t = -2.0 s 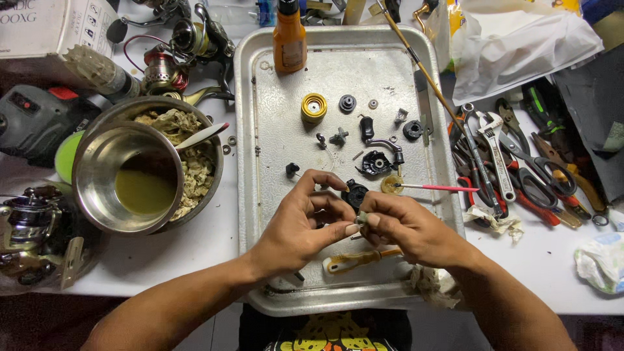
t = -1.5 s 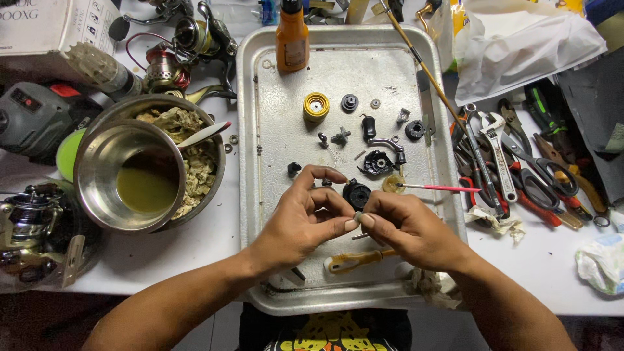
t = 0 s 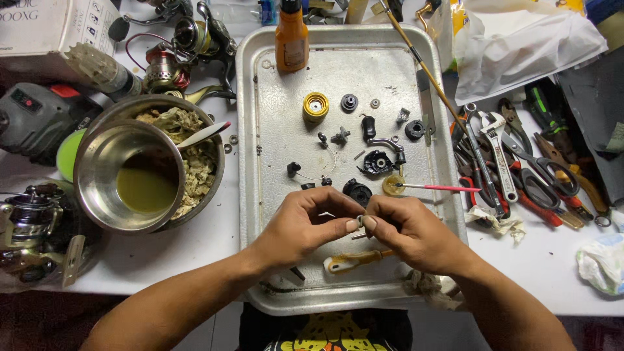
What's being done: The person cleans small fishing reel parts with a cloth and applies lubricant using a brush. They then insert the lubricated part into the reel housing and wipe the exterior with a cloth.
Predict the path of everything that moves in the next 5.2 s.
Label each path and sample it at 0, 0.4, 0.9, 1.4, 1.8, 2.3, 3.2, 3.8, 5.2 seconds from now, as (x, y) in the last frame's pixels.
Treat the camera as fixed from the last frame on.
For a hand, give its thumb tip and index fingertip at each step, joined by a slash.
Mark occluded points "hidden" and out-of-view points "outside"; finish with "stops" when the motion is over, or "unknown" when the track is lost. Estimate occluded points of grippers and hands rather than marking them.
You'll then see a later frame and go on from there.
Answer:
small metal ring (bearing): (360, 221) (357, 220) hidden hidden hidden (361, 236) (363, 238) hidden (364, 218)
small dark sandpaper strip: (364, 219) hidden hidden hidden hidden (364, 236) (364, 240) hidden hidden
left hand: (360, 225)/(361, 207) (356, 220)/(357, 196) (356, 227)/(355, 198) (356, 232)/(354, 201) (355, 233)/(353, 202) (358, 234)/(359, 192) (357, 234)/(357, 193) (357, 229)/(349, 180) (358, 223)/(364, 206)
right hand: (365, 218)/(371, 235) (360, 222)/(367, 235) (358, 230)/(365, 237) (364, 234)/(373, 242) (363, 238)/(370, 243) (370, 238)/(377, 248) (369, 236)/(373, 252) (365, 213)/(372, 234) (371, 211)/(365, 233)

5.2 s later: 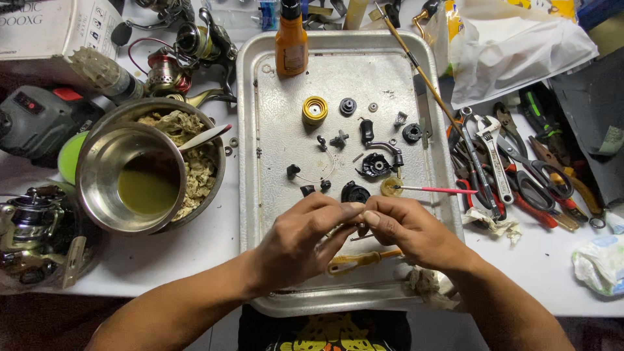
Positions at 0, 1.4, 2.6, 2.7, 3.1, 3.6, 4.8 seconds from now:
small metal ring (bearing): (362, 218) (362, 232) (366, 233) (366, 231) (363, 219) (359, 213) (355, 210)
small dark sandpaper strip: hidden (365, 229) (370, 230) (370, 229) (368, 217) (366, 217) (363, 209)
left hand: (356, 224)/(362, 206) (361, 233)/(365, 225) (364, 238)/(365, 230) (363, 235)/(366, 226) (357, 220)/(362, 214) (354, 216)/(354, 211) (353, 218)/(353, 211)
right hand: (369, 212)/(363, 234) (367, 235)/(369, 237) (372, 234)/(367, 241) (372, 231)/(369, 242) (369, 223)/(368, 234) (372, 222)/(368, 223) (376, 209)/(369, 213)

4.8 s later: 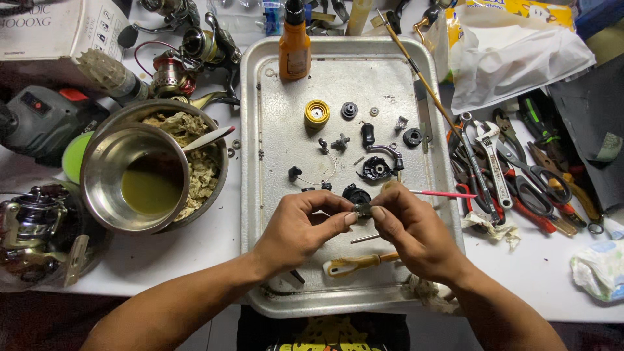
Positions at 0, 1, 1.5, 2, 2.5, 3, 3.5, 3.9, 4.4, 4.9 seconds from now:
small metal ring (bearing): (356, 212) hidden hidden (356, 211) (357, 222) (358, 220) (358, 218) (359, 216) (364, 227) (364, 230)
small dark sandpaper strip: (364, 211) hidden hidden (367, 213) (359, 215) (360, 218) (360, 218) (368, 214) (368, 224) (368, 219)
left hand: (353, 219)/(353, 212) (359, 230)/(362, 226) (358, 234)/(362, 230) (352, 217)/(356, 210) (358, 224)/(361, 217) (358, 229)/(362, 223) (354, 227)/(360, 222) (353, 221)/(356, 215) (360, 226)/(364, 224) (359, 231)/(363, 229)
right hand: (376, 211)/(369, 214) (364, 219)/(369, 237) (363, 223)/(369, 237) (384, 205)/(367, 211) (360, 217)/(358, 221) (365, 219)/(371, 240) (364, 220)/(367, 239) (372, 217)/(374, 233) (370, 226)/(377, 239) (368, 222)/(370, 231)

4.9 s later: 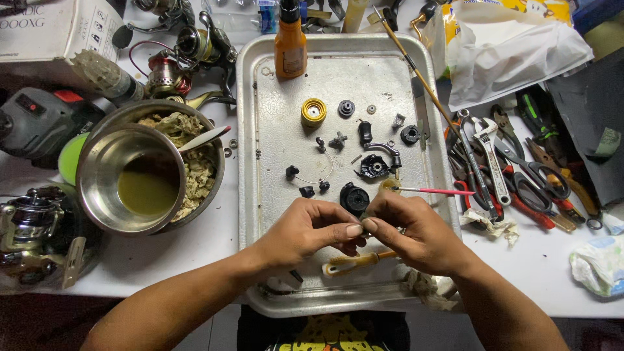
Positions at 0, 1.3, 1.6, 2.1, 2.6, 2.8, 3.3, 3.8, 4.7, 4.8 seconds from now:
small metal ring (bearing): (363, 229) hidden hidden (359, 213) (361, 215) (362, 217) (364, 220) (365, 221) (359, 230) (361, 234)
left hand: (358, 231)/(361, 229) (355, 223)/(364, 221) (354, 224)/(360, 220) (352, 216)/(358, 215) (354, 224)/(360, 218) (355, 221)/(361, 215) (353, 223)/(361, 221) (358, 225)/(360, 208) (355, 232)/(356, 230) (357, 237)/(357, 235)
right hand: (366, 221)/(368, 230) (362, 218)/(371, 240) (362, 218)/(370, 239) (366, 215)/(367, 232) (360, 217)/(368, 236) (360, 216)/(369, 236) (375, 214)/(375, 235) (369, 220)/(370, 230) (366, 227)/(371, 243) (368, 225)/(373, 241)

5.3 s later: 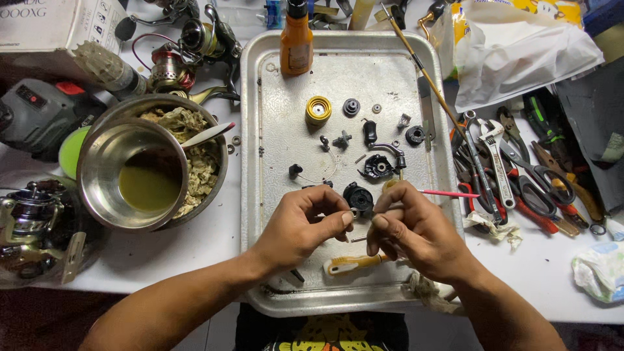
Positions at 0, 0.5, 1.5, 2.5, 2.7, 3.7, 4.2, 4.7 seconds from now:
small metal ring (bearing): (353, 212) hidden hidden (361, 227) (363, 233) (363, 232) (363, 232) hidden
small dark sandpaper strip: (375, 216) (361, 215) (364, 217) (377, 215) (368, 225) (362, 225) hidden hidden
left hand: (351, 216)/(349, 215) (356, 225)/(357, 221) (357, 225)/(358, 221) (357, 230)/(355, 229) (359, 235)/(358, 234) (357, 232)/(357, 228) (362, 237)/(361, 233) (362, 249)/(360, 247)
right hand: (379, 221)/(373, 216) (363, 220)/(358, 234) (367, 216)/(361, 229) (381, 216)/(376, 230) (371, 226)/(371, 239) (366, 224)/(369, 240) (368, 226)/(373, 246) (362, 238)/(374, 257)

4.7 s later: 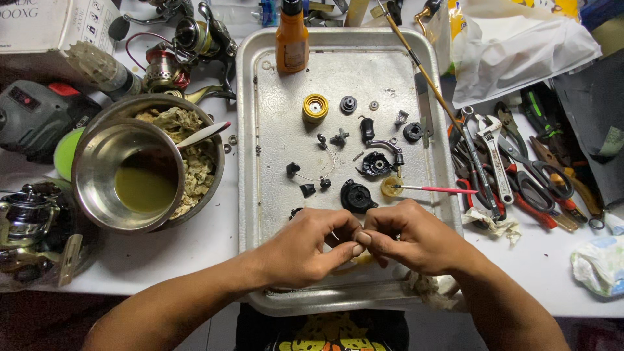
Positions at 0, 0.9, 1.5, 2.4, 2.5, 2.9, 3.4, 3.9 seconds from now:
small metal ring (bearing): hidden hidden (360, 225) (348, 213) (347, 211) (343, 208) (350, 216) (374, 240)
small dark sandpaper strip: hidden hidden (363, 222) (385, 187) (392, 167) (375, 128) (355, 84) (355, 84)
left hand: (360, 247)/(358, 244) (360, 245)/(356, 242) (356, 231)/(354, 230) (347, 220)/(345, 216) (345, 217)/(346, 213) (340, 211)/(343, 208) (348, 223)/(346, 219) (369, 247)/(370, 241)
right hand: (360, 236)/(372, 254) (363, 234)/(375, 254) (364, 222)/(366, 238) (391, 186)/(383, 196) (392, 166)/(388, 168) (375, 79)/(383, 76) (420, 197)/(430, 185) (434, 286)/(444, 280)

